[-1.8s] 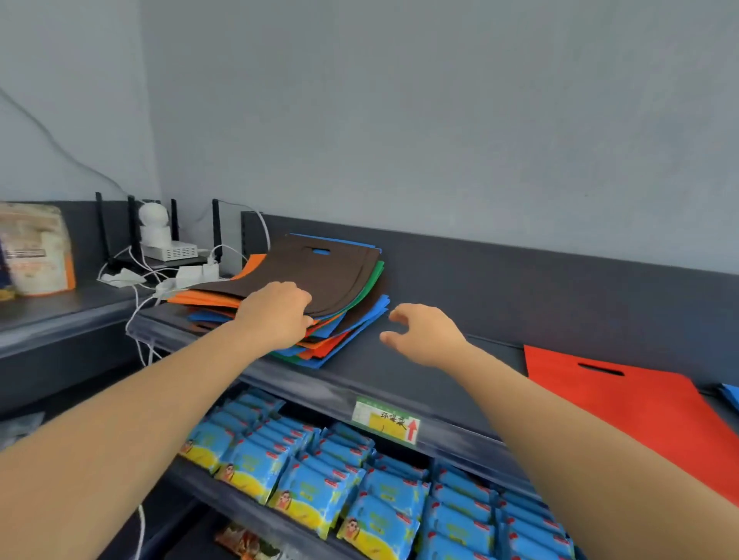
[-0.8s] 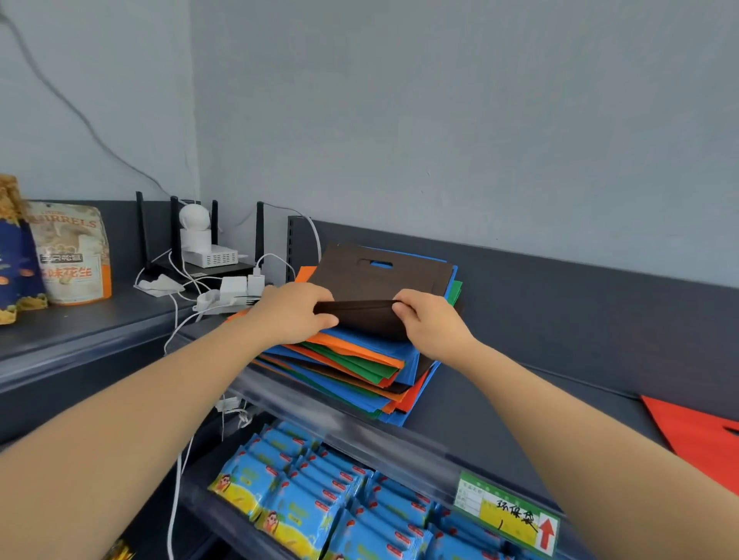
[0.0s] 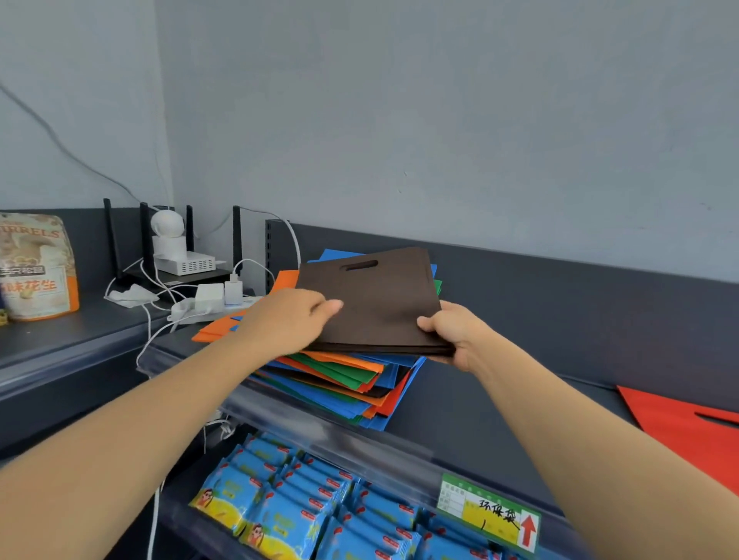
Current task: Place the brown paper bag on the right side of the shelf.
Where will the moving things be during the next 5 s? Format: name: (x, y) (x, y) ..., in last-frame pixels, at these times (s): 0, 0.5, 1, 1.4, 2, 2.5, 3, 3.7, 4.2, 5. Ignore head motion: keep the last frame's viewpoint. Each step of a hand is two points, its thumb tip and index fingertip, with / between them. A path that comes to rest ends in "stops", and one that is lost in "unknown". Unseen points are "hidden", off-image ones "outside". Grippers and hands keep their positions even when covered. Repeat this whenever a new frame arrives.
brown bag bundle: (369, 303) (391, 268) (514, 288) outside hidden hidden hidden hidden hidden hidden
left hand: (337, 299)/(315, 327) (313, 284)/(315, 288) (411, 285)/(416, 265) (645, 340)/(642, 308) outside outside outside outside outside outside
right hand: (421, 325)/(413, 311) (469, 285)/(460, 271) (635, 359)/(620, 360) outside unknown

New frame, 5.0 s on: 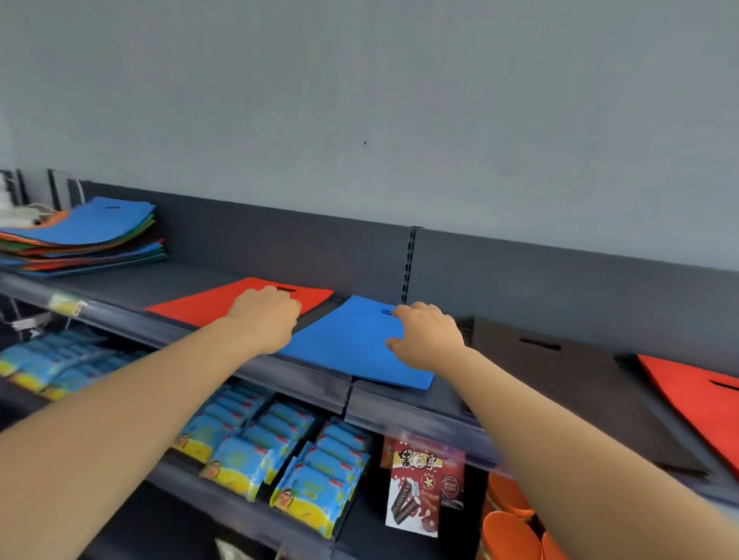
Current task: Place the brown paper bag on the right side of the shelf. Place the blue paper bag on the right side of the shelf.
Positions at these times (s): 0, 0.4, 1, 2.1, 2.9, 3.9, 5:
blue bag bundle: (92, 222) (92, 222) (92, 222) (92, 222) (96, 218) (108, 201) (266, 241)
left hand: (288, 315)/(287, 312) (130, 305)/(130, 305) outside (3, 229)/outside (22, 203)/(13, 207) (14, 182)/(25, 186) (157, 223)/(167, 216)
right hand: (388, 335)/(396, 311) (238, 324)/(249, 303) (74, 293)/(94, 277) (36, 244)/(63, 247) (106, 195)/(118, 221) (110, 198)/(109, 207) (232, 251)/(231, 244)

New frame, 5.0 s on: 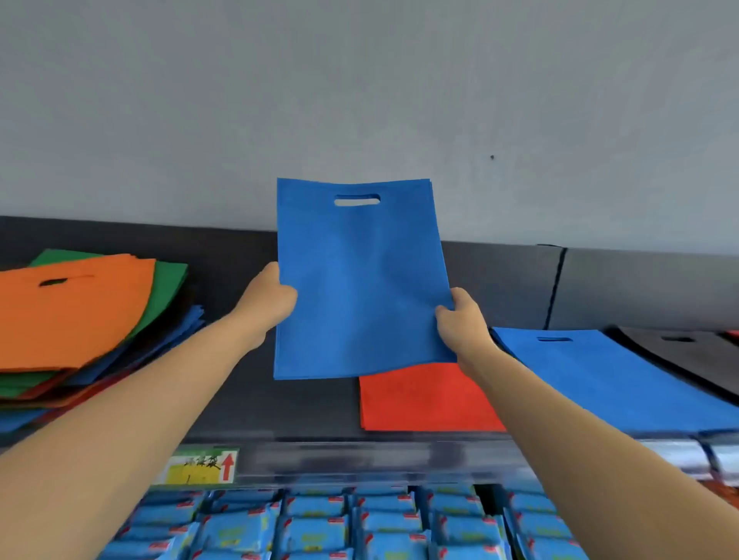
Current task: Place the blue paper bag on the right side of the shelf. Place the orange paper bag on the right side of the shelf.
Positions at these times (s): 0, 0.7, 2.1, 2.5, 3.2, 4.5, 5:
blue bag bundle: (360, 279) (567, 334) (625, 384) stops
orange bag bundle: (69, 312) (69, 312) (69, 312) (69, 312) (69, 312) outside outside
left hand: (294, 285)/(302, 272) (504, 323)/(507, 309) (546, 362)/(524, 358) (492, 377)/(473, 363) (156, 480)/(124, 466) outside outside
right hand: (447, 311)/(432, 300) (662, 342)/(654, 330) (671, 363)/(666, 353) (568, 370)/(553, 345) (302, 436)/(281, 380) (24, 313)/(24, 320) (8, 272)/(32, 302)

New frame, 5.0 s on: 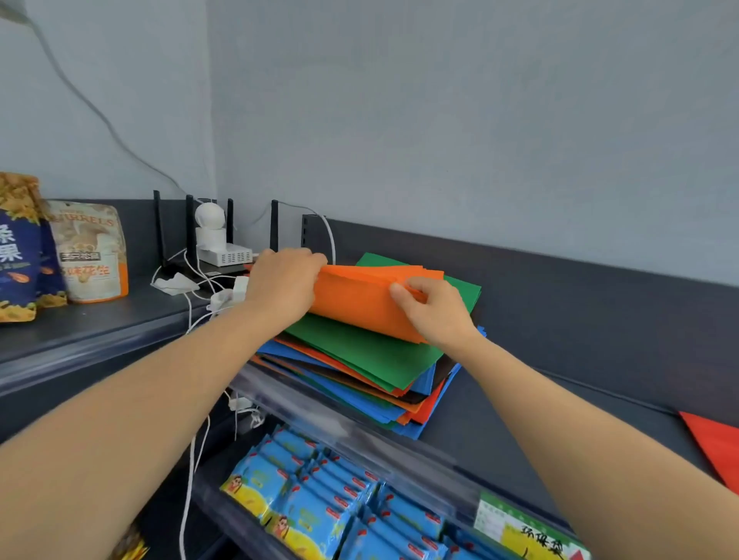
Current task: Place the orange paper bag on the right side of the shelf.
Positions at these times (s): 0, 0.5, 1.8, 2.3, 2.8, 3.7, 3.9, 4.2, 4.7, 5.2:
orange bag bundle: (364, 298) (378, 297) (559, 296) outside hidden outside outside outside outside outside
red bag bundle: (714, 445) (714, 445) (714, 445) (714, 445) (714, 445) (714, 445) (714, 445) outside outside hidden
left hand: (306, 270)/(317, 270) (324, 296)/(314, 300) (458, 294)/(461, 287) outside outside outside outside (719, 436)/outside (727, 431)/outside outside
right hand: (392, 281)/(403, 310) (428, 286)/(413, 317) (680, 380)/(668, 350) outside unknown

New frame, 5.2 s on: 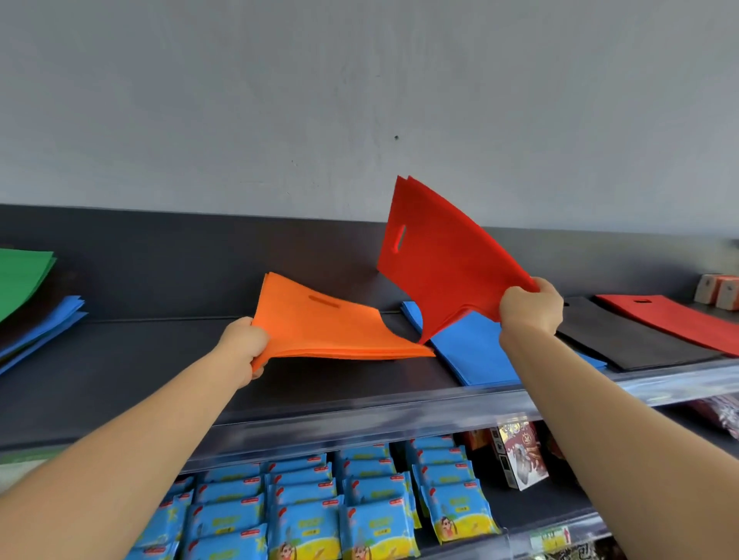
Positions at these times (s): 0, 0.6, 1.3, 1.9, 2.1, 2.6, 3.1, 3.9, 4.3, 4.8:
orange bag bundle: (326, 327) (344, 347) (308, 328) stops
red bag bundle: (445, 260) (443, 267) (429, 249) (562, 250) (635, 253) (717, 282) (738, 286) outside outside outside
left hand: (258, 340)/(265, 336) (284, 347)/(267, 345) (387, 298)/(345, 275) (480, 306)/(487, 305) (527, 298)/(517, 289) (606, 287)/(590, 265) (648, 287)/(637, 272) (670, 331)/(661, 326) (670, 317)/(660, 315) (613, 313)/(616, 314)
right hand: (524, 303)/(516, 280) (526, 299)/(519, 272) (520, 246)/(512, 213) (624, 297)/(627, 288) (676, 306)/(685, 298) outside outside outside (737, 313)/(728, 306) (645, 311)/(627, 295)

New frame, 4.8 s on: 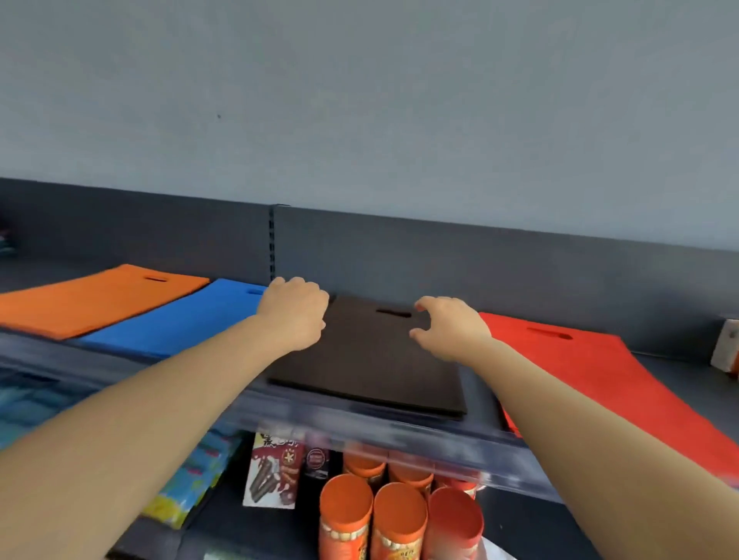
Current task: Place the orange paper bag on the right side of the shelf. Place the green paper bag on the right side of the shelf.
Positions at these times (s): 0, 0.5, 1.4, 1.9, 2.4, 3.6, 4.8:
left hand: (323, 313)/(311, 313) (78, 313)/(64, 306) outside outside outside outside outside
right hand: (411, 328)/(417, 304) (188, 313)/(196, 283) outside outside outside outside outside

